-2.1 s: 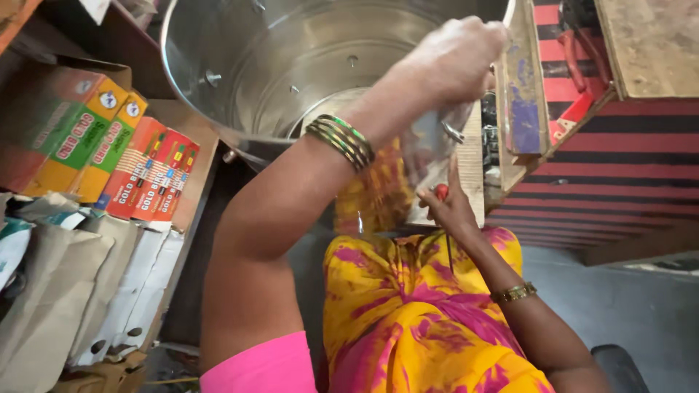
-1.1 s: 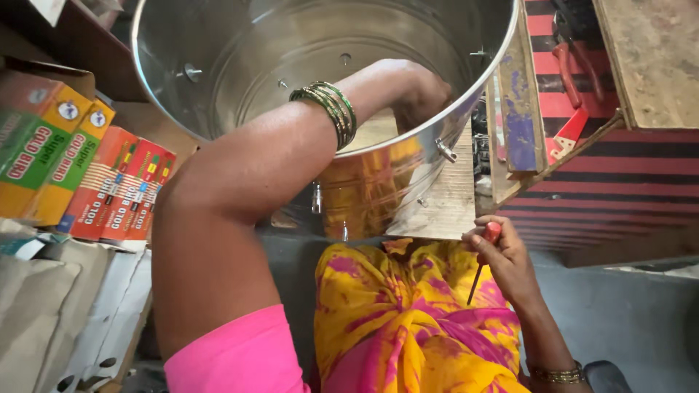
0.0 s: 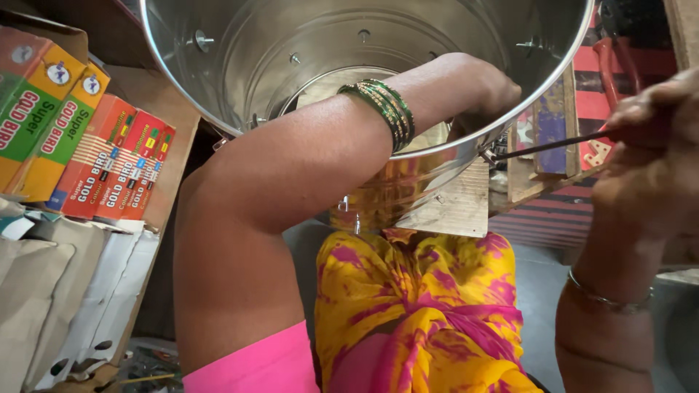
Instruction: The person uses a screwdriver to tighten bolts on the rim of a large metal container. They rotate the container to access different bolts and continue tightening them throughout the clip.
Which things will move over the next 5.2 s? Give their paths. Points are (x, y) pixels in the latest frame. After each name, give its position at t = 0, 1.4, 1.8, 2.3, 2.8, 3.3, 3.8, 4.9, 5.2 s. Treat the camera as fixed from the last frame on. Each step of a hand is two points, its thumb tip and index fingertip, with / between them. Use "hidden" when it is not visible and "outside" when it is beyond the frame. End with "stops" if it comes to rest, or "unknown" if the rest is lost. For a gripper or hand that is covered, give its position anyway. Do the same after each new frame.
red-handled screwdriver: (612, 133) (504, 153) (495, 166) (457, 207) (500, 208) (556, 128) (494, 164) (465, 222) (484, 222)
left hand: (490, 136)/(487, 137) (484, 138)/(484, 128) (486, 135)/(488, 122) (466, 132)/(482, 128) (472, 135)/(490, 127) (479, 138)/(494, 127) (479, 143)/(486, 131) (471, 143)/(488, 131) (467, 143)/(489, 130)
right hand: (655, 94)/(669, 80) (520, 146)/(507, 138) (488, 165)/(488, 162) (459, 212)/(439, 210) (463, 245)/(482, 217) (616, 76)/(628, 58) (516, 146)/(494, 152) (415, 274)/(431, 246) (433, 273)/(461, 237)

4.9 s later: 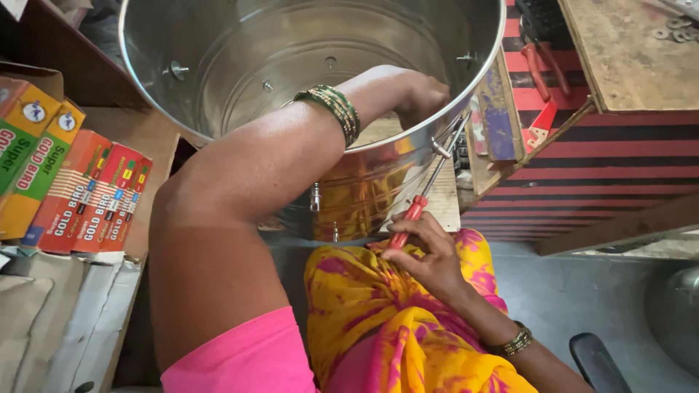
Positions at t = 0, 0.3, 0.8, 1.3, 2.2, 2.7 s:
red-handled screwdriver: (422, 201) (432, 193) (450, 180) (433, 171) (490, 107) (527, 89)
left hand: (420, 135)/(433, 123) (416, 136)/(434, 123) (419, 138)/(434, 125) (436, 126)/(433, 128) (443, 109)/(427, 127) (431, 121)/(419, 120)
right hand: (387, 255)/(396, 227) (397, 245)/(415, 208) (433, 187)/(452, 160) (411, 185)/(438, 152) (532, 69)/(526, 72) (588, 56)/(568, 57)

